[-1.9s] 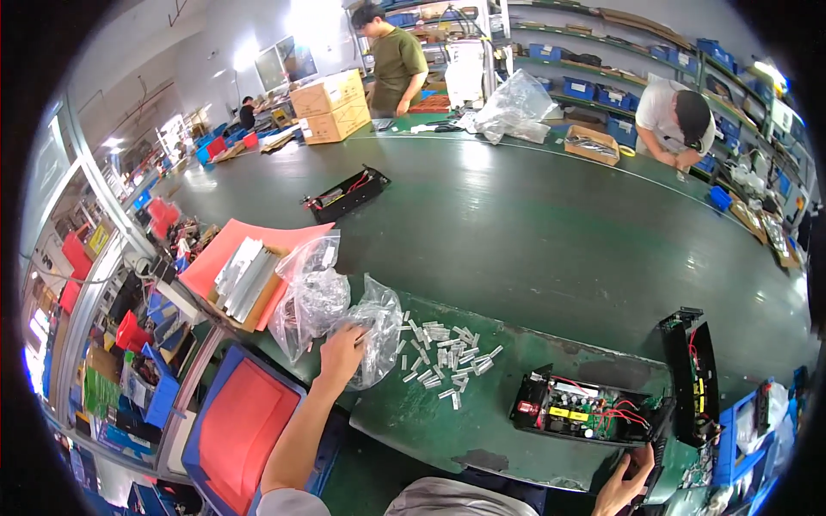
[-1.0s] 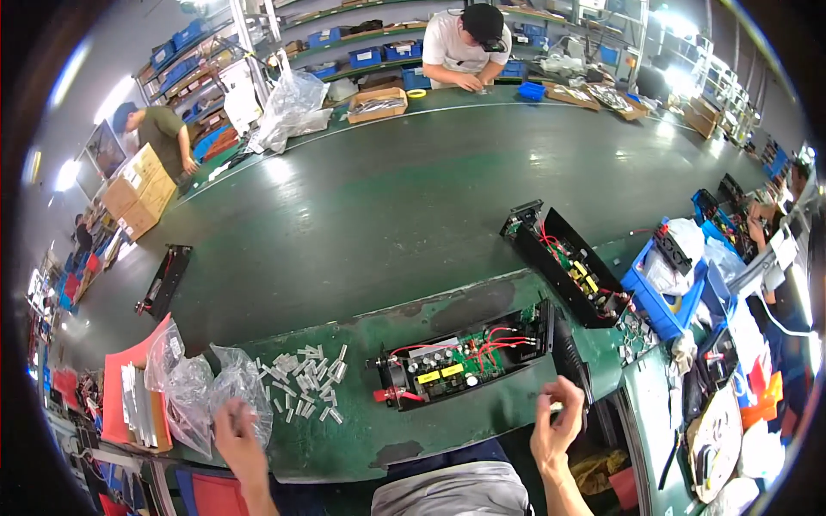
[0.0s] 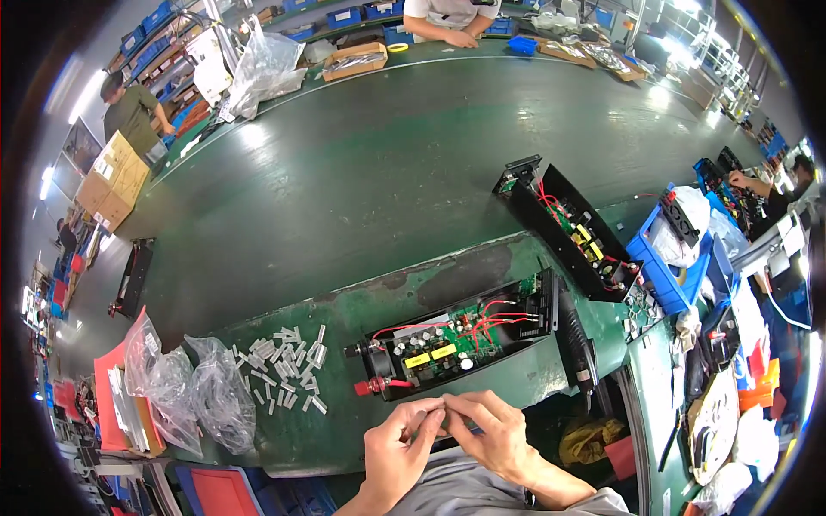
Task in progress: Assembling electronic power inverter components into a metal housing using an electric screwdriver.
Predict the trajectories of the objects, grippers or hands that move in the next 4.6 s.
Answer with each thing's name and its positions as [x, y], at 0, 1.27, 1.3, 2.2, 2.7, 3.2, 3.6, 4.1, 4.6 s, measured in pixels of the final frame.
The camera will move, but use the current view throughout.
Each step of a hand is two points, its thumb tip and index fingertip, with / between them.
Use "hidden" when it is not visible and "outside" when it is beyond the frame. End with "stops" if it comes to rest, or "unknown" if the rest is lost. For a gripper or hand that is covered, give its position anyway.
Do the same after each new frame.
open black inverter housing with circuit board: [458, 341] [449, 349] [449, 348] [441, 343] [464, 335] [457, 335] stops
metal tweezers: hidden hidden hidden hidden [355, 344] [277, 419] [307, 385] [305, 368] [404, 439]
left hand: [437, 417]/[434, 405] [376, 345]/[381, 325] [376, 345]/[381, 325] [377, 340]/[387, 324] [367, 346]/[354, 328] [282, 414]/[276, 408] [307, 390]/[305, 381] [304, 378]/[296, 370] [414, 443]/[414, 418]
right hand: [450, 416]/[447, 399] [457, 414]/[462, 406] [457, 414]/[461, 406] [472, 399]/[454, 380] [479, 381]/[456, 370] [476, 383]/[470, 370] [482, 407]/[481, 394] [462, 418]/[463, 404] [431, 455]/[417, 437]

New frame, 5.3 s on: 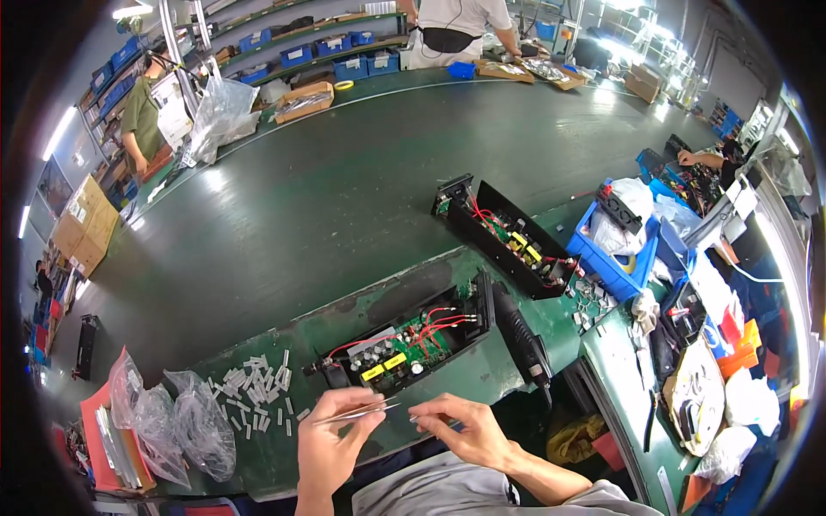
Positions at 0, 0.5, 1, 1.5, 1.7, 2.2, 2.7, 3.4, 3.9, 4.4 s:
black electric screwdriver: [521, 338] [521, 338] [521, 338] [529, 352] [525, 396] [449, 459] [450, 461] [450, 467] stops
metal tweezers: [355, 413] [376, 386] [371, 388] [376, 404] [379, 403] [375, 396] [375, 399] [392, 409] [404, 416] [404, 411]
small metal clamp strip: [416, 418] [433, 394] [406, 377] [395, 375] [397, 376] [399, 377] [398, 378] hidden hidden hidden
left hand: [360, 406]/[365, 401] [386, 393]/[380, 380] [379, 394]/[373, 385] [385, 400]/[381, 388] [385, 401]/[383, 387] [381, 397]/[379, 382] [380, 399]/[377, 388] [384, 407]/[388, 385] [391, 417]/[394, 390] [390, 416]/[395, 391]
right hand: [419, 422]/[411, 410] [444, 394]/[432, 384] [467, 382]/[464, 368] [527, 374]/[540, 341] [517, 437]/[532, 412] [475, 480]/[465, 469] [479, 460]/[452, 484] [460, 497]/[458, 496] [457, 502]/[459, 500] [480, 472]/[446, 497]

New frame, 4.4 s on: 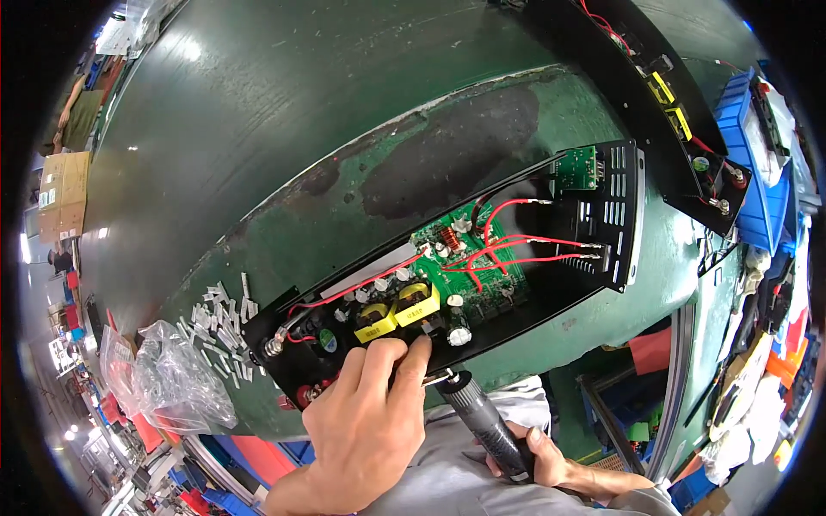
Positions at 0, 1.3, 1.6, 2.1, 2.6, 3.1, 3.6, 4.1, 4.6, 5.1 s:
black electric screwdriver: [487, 423] [639, 316] [643, 241] [653, 242] stops
clear plastic bag of metal parts: hidden hidden hidden hidden outside outside outside [123, 178] [118, 474] [146, 469]
left hand: [410, 383]/[420, 347] [382, 447]/[368, 440] [235, 428]/[238, 415] outside/[206, 39] outside outside outside [121, 139]/[151, 142] [89, 448]/[94, 434] [122, 473]/[123, 459]
right hand: [523, 439]/[476, 439] [612, 369]/[631, 332] [638, 291]/[664, 254] [584, 273]/[579, 276] [589, 286]/[590, 290] [595, 287]/[594, 290] [588, 264]/[591, 278] [602, 257]/[604, 260] [597, 252]/[606, 267] [592, 254]/[603, 267]

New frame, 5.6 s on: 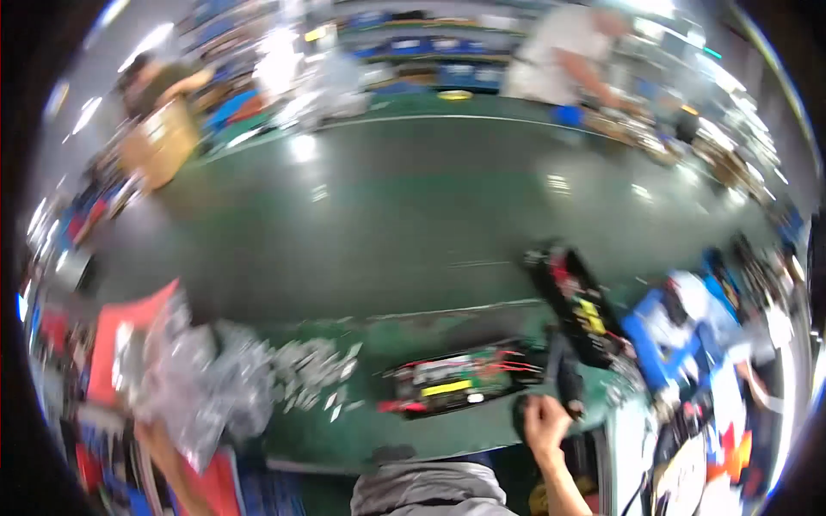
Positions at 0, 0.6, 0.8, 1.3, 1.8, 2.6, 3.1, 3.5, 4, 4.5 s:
clear plastic bag of metal parts: [185, 400] [202, 380] [201, 380] [220, 383] stops
left hand: [158, 410]/[157, 403] [167, 366]/[162, 364] [187, 381]/[179, 380] [220, 409]/[207, 401] [304, 402]/[298, 394] [372, 413]/[372, 405] [384, 420]/[380, 416] [366, 417]/[363, 412] [375, 415]/[368, 410] [375, 416]/[369, 411]

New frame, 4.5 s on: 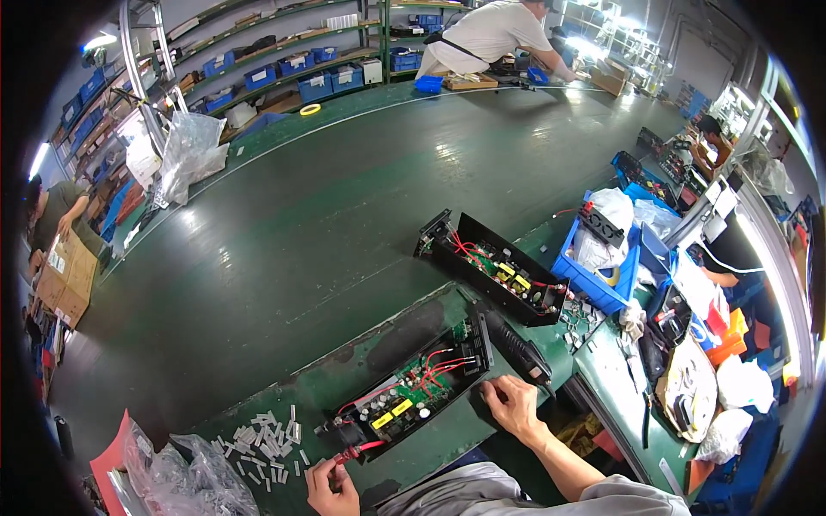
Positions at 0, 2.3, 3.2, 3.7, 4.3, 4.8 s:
left hand: [338, 467]/[330, 464] [336, 468]/[332, 464] [339, 467]/[333, 464] [322, 479]/[318, 476] [350, 475]/[333, 460] [335, 477]/[327, 469]
right hand: [483, 387]/[488, 389] [485, 382]/[490, 386] [484, 383]/[489, 385] [485, 385]/[491, 388] [503, 376]/[511, 361] [499, 399]/[506, 376]

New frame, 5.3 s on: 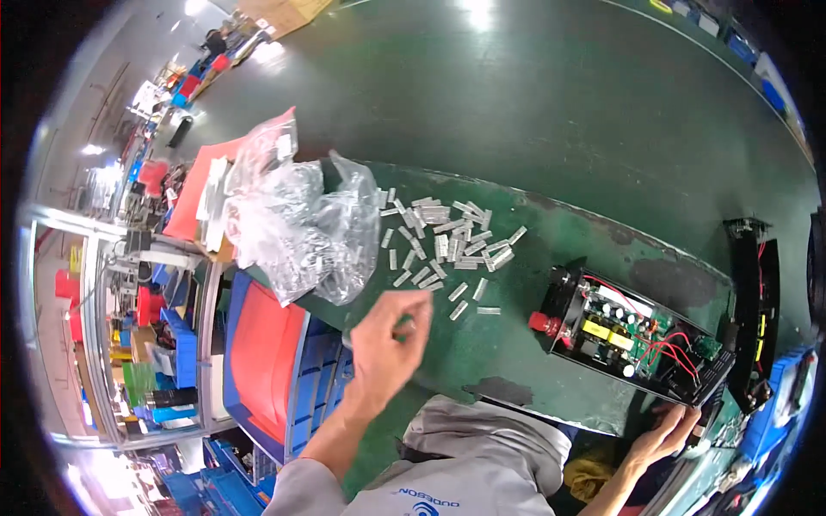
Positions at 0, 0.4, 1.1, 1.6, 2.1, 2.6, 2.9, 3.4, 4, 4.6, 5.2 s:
left hand: [426, 311]/[425, 300] [425, 298]/[423, 287] [237, 242]/[225, 227] [235, 221]/[238, 239] [262, 249]/[261, 250] [273, 253]/[272, 251] [276, 257]/[270, 262] [268, 248]/[268, 246] [245, 236]/[243, 235] [364, 278]/[363, 272] [380, 297]/[381, 289]
right hand: [681, 408]/[672, 408] [683, 401]/[673, 403] [683, 399]/[674, 398] [683, 396]/[677, 392] [682, 395]/[679, 390] [681, 397]/[670, 398] [678, 396]/[667, 399] [657, 393]/[656, 402] [656, 394]/[658, 402] [661, 395]/[661, 404] [625, 433]/[645, 428]

